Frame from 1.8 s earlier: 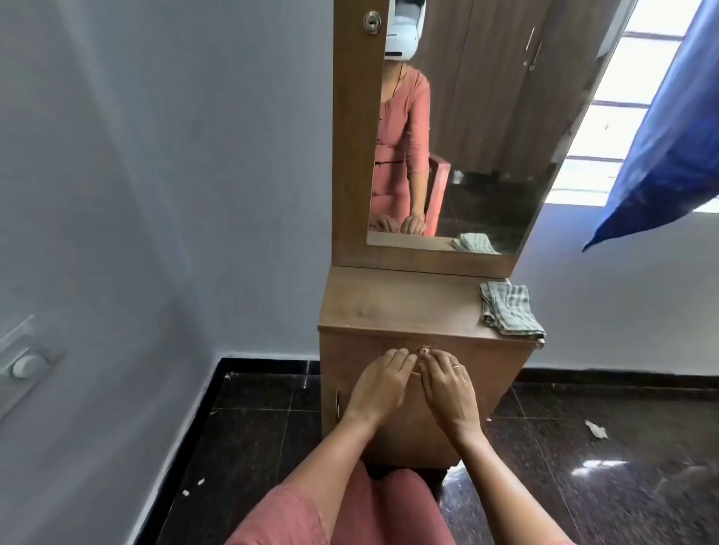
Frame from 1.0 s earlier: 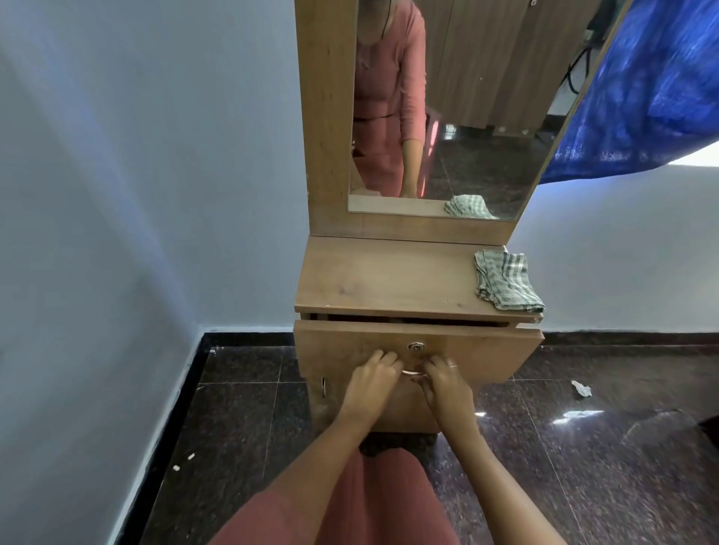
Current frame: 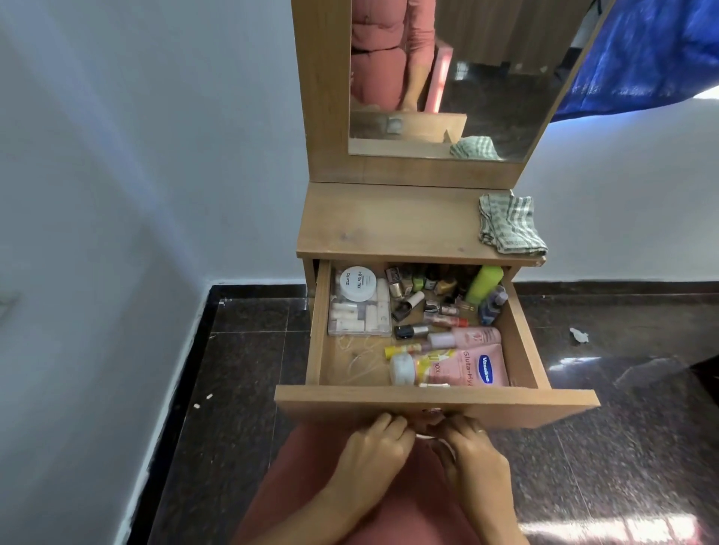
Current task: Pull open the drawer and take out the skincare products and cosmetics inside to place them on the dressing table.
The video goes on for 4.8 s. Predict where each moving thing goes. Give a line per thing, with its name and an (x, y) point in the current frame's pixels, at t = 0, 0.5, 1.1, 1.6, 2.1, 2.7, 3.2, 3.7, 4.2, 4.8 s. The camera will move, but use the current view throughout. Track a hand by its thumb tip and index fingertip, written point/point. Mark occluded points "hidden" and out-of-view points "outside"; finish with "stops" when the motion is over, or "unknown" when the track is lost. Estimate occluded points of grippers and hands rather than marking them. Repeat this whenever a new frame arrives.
wooden drawer: (420, 343) (424, 358) stops
large pink Vaseline lotion tube: (452, 367) (452, 367) (452, 367) (454, 380) (451, 376) (450, 384) (422, 338) (399, 224) (403, 189) (412, 189)
small pink tube with pale cap: (464, 337) (464, 337) (464, 337) (458, 355) (455, 355) (456, 349) (439, 317) (421, 210) (425, 182) (432, 173)
left hand: (399, 451)/(404, 457) (401, 489)/(406, 501) (408, 370)/(412, 359) (415, 406)/(402, 380) (422, 405)/(409, 385) (422, 395)/(406, 387) (383, 333)/(376, 325) (372, 217)/(365, 224) (382, 177)/(372, 185) (393, 187)/(373, 180)
right hand: (432, 443)/(431, 432) (435, 488)/(434, 481) (468, 392)/(464, 385) (470, 362)/(455, 346) (463, 358)/(449, 348) (450, 369)/(444, 343) (434, 327)/(426, 304) (427, 214)/(416, 192) (446, 200)/(428, 168) (448, 188)/(449, 178)

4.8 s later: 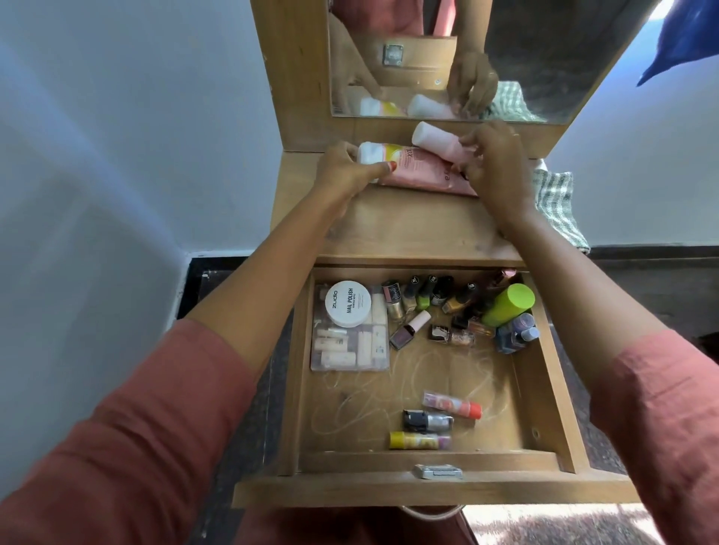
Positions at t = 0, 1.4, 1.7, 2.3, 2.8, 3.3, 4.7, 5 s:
large pink Vaseline lotion tube: (417, 167) (430, 171) (428, 178) stops
small pink tube with pale cap: (445, 144) (465, 145) (482, 152) stops
lip balm with yellow cap: (420, 440) (420, 440) (420, 440) (420, 440) (420, 440) (420, 440) (431, 440) (445, 321)
lip balm with red cap: (452, 405) (452, 405) (452, 405) (452, 405) (452, 405) (443, 459) (461, 408) (497, 316)
left hand: (393, 164)/(366, 153) (384, 168)/(372, 140) (412, 207)/(415, 185) (419, 362)/(420, 345) (410, 416)/(412, 398) (420, 422)/(421, 404) (416, 422)/(417, 414) (448, 317)/(438, 311)
right hand: (464, 162)/(465, 148) (492, 166)/(483, 141) (475, 202)/(472, 184) (446, 341)/(438, 331) (448, 400)/(442, 390) (453, 417)/(438, 404) (447, 376)/(463, 387) (483, 305)/(490, 292)

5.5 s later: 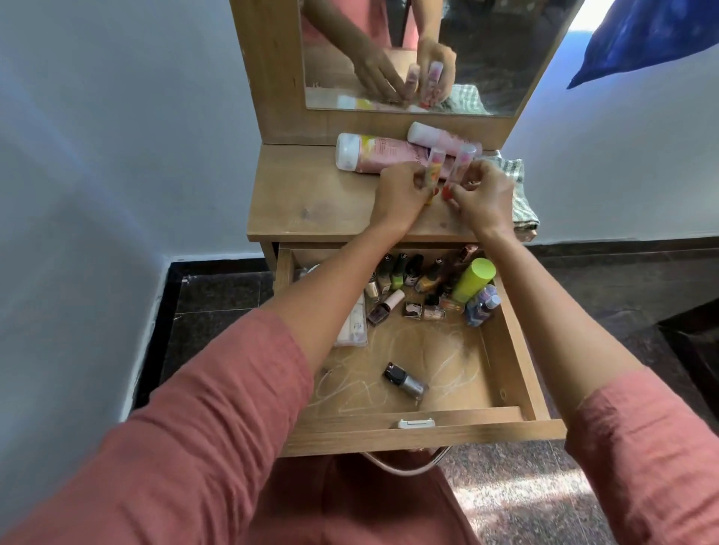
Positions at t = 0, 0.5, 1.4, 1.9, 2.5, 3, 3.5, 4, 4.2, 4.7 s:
silver nail polish with black cap: (404, 381) (404, 381) (404, 381) (397, 399) (412, 369) (434, 236) (406, 179) (403, 167) stops
rose glitter nail polish with black cap: (422, 311) (422, 311) (422, 311) (422, 311) (415, 302) (385, 213) (387, 181) (386, 167) stops
left hand: (436, 182)/(430, 179) (429, 180)/(427, 177) (392, 285)/(402, 278) (401, 313)/(418, 302) (413, 306)/(415, 288) (392, 214)/(388, 196) (390, 182)/(391, 169) (377, 184)/(376, 167) (376, 185)/(376, 168) (376, 206)/(377, 195)
right hand: (450, 186)/(456, 175) (445, 183)/(450, 166) (441, 292)/(434, 285) (402, 398)/(401, 382) (409, 375)/(410, 358) (424, 248)/(431, 228) (399, 188)/(409, 177) (400, 188)/(409, 175) (400, 187)/(411, 172) (413, 209)/(418, 193)

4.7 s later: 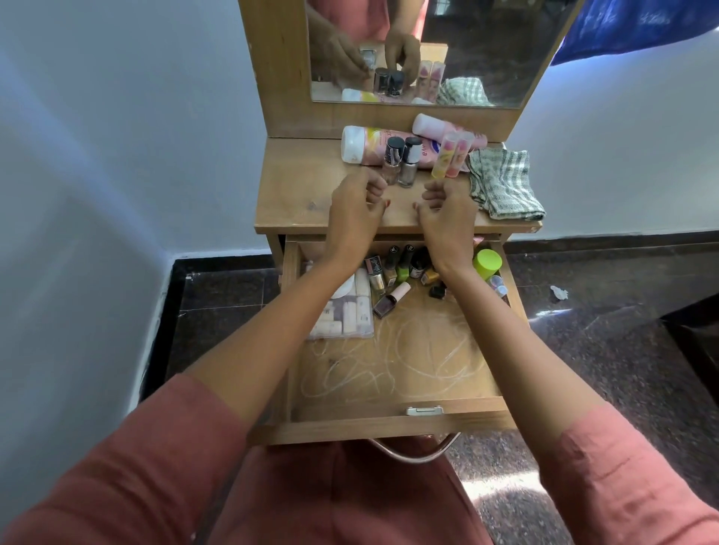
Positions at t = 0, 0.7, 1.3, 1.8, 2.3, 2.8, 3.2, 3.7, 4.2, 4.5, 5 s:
gold nail polish with wide black cap: (375, 273) (376, 268) (379, 270) (379, 266) (371, 172) (369, 158) (368, 154) (370, 160) stops
dark nail polish with pale pink cap: (391, 299) (391, 299) (390, 304) (394, 293) (396, 197) (379, 179) (371, 175) (360, 169) (354, 160) stops
left hand: (382, 198)/(383, 187) (376, 267)/(370, 261) (386, 269)/(377, 257) (385, 262)/(382, 245) (377, 161)/(375, 152) (375, 149)/(372, 139) (359, 159)/(366, 134) (356, 187)/(352, 167) (334, 180)/(338, 163) (367, 207)/(369, 195) (392, 261)/(396, 247)
right hand: (419, 201)/(423, 185) (405, 285)/(407, 296) (391, 288)/(400, 293) (391, 284)/(394, 277) (391, 187)/(397, 176) (382, 170)/(381, 170) (380, 190)/(381, 173) (373, 189)/(371, 176) (402, 204)/(397, 196) (429, 229)/(424, 220) (414, 259)/(405, 249)

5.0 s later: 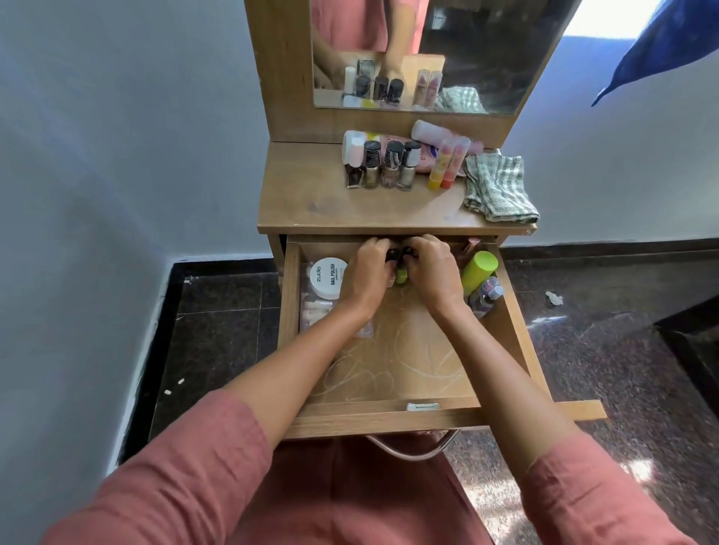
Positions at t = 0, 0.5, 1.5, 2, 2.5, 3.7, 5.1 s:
beige nail polish with tall black cap: (391, 266) (386, 252) (349, 177) stops
green nail polish with tall black cap: (403, 266) (400, 255) (364, 177) (367, 179) stops
yellow nail polish with tall black cap: (430, 272) (430, 272) (430, 272) (430, 272) (433, 273) (431, 262) (383, 183)
dark red nail polish with black cap: hidden hidden hidden (443, 280) (444, 282) (450, 269) (399, 180)
left hand: (391, 261)/(396, 248) (390, 234)/(395, 217) (350, 155)/(355, 137) (377, 181)/(384, 167) (415, 271)/(425, 261) (438, 246)/(435, 229) (392, 144)/(389, 132)
right hand: (413, 259)/(404, 250) (409, 241)/(401, 221) (372, 159)/(366, 140) (412, 194)/(408, 183) (457, 257)/(448, 246) (454, 258)/(442, 247) (408, 169)/(398, 154)

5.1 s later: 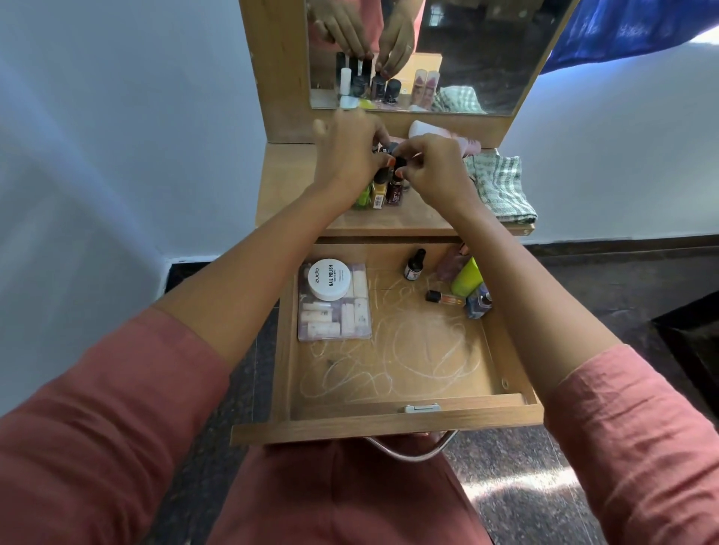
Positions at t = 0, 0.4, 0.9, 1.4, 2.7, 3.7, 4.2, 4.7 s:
small peach nail polish with black cap: (445, 298) (445, 298) (445, 298) hidden (453, 300) (451, 252) (433, 185) (414, 193)
small blue bottle with clear cap: (479, 305) (479, 305) (479, 305) (485, 303) (486, 302) (479, 268) (460, 195) (431, 185)
left hand: (389, 146)/(386, 133) (407, 162)/(413, 153) (435, 260)/(441, 258) (470, 291)/(476, 279) (440, 294)/(445, 293) (454, 243)/(456, 222) (432, 166)/(443, 155) (415, 158)/(427, 134)
right hand: (405, 171)/(395, 156) (424, 178)/(414, 168) (476, 246)/(467, 236) (493, 294)/(498, 277) (495, 300)/(490, 285) (491, 256)/(487, 240) (471, 172)/(469, 157) (444, 162)/(437, 147)

